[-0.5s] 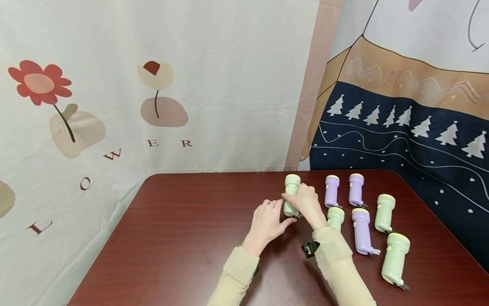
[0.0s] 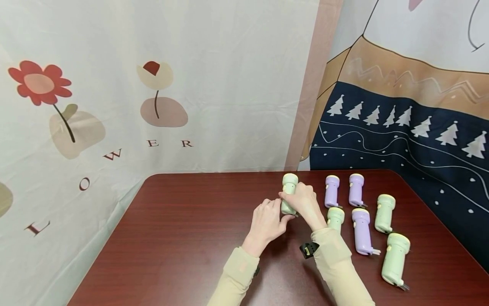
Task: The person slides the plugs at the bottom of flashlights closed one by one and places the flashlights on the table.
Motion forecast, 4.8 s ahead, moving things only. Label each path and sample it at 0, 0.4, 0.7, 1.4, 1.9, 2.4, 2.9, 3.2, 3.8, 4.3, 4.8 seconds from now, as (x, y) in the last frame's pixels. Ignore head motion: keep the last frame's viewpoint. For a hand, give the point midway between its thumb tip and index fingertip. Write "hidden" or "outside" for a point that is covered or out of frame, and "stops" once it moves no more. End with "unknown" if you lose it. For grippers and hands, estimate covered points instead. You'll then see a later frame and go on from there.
light green flashlight: (289, 195) (288, 195) (288, 195) (290, 197) (289, 197) (289, 198) (274, 193) (250, 199) (216, 215) stops
left hand: (280, 212) (279, 212) (279, 212) (278, 213) (279, 210) (278, 209) (256, 203) (215, 194) (191, 202) (191, 202) (196, 201)
right hand: (282, 193) (281, 194) (282, 194) (282, 195) (281, 197) (280, 198) (265, 192) (241, 199) (207, 215) (205, 217) (222, 208)

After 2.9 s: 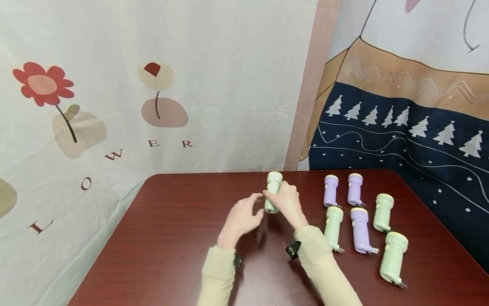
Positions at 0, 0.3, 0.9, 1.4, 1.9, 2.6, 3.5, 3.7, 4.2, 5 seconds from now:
light green flashlight: (273, 192) (250, 199) (216, 214) stops
light green flashlight: (333, 229) (333, 229) (333, 229) (333, 229) (333, 229) (333, 229) (331, 228) (331, 228) (328, 225) (318, 212)
left hand: (256, 203) (215, 193) (191, 202) (192, 202) (196, 200) (209, 205) (213, 208) (213, 208) (214, 208) (224, 202)
right hand: (264, 191) (240, 198) (207, 214) (205, 217) (222, 207) (316, 203) (324, 224) (323, 224) (322, 219) (312, 205)

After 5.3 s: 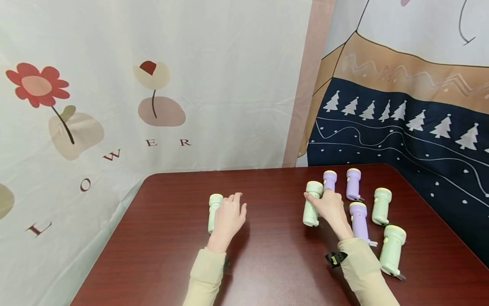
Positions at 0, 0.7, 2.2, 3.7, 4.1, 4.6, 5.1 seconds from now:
light green flashlight: (313, 204) (304, 202) (298, 202) stops
left hand: (237, 200) (278, 207) (290, 217) (288, 217) stops
right hand: (307, 197) (300, 196) (293, 197) stops

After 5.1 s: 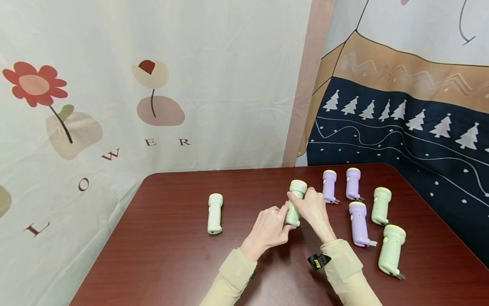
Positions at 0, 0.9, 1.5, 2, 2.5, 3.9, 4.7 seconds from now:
light green flashlight: (296, 203) (297, 205) (296, 206) (289, 207) (276, 209) (229, 212) (229, 213)
left hand: (284, 216) (284, 217) (282, 217) (278, 219) (230, 212) (211, 217) (219, 216)
right hand: (291, 196) (292, 198) (291, 199) (283, 200) (269, 201) (220, 207) (231, 197)

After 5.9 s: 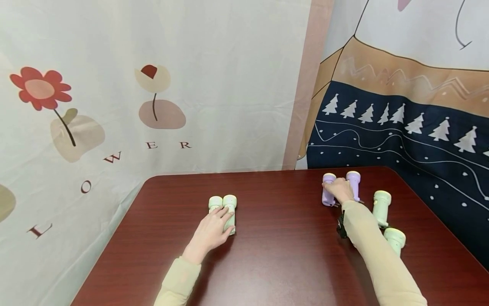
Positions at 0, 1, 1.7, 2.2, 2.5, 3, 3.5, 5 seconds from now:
purple flashlight: (329, 190) (329, 189) (324, 182) (311, 185) (302, 191) (294, 195) (291, 198) (287, 199)
left hand: (226, 221) (226, 220) (226, 219) (239, 212) (253, 209) (275, 209) (281, 212) (278, 213)
right hand: (323, 186) (322, 190) (319, 181) (307, 183) (298, 189) (289, 194) (285, 196) (281, 197)

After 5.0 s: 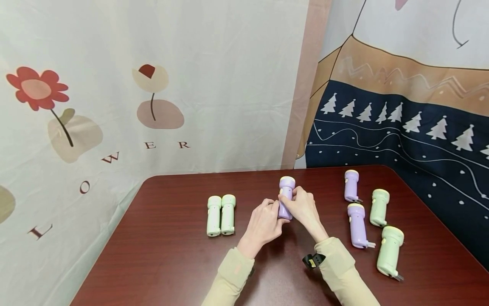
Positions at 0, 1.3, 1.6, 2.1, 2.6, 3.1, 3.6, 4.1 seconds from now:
purple flashlight: (286, 198) (286, 199) (286, 200) (286, 200) (279, 201) (263, 208) (248, 211) (242, 214)
left hand: (277, 212) (276, 211) (275, 211) (274, 211) (269, 213) (236, 222) (226, 224) (227, 225)
right hand: (280, 197) (280, 199) (280, 199) (279, 199) (272, 200) (255, 207) (240, 211) (234, 212)

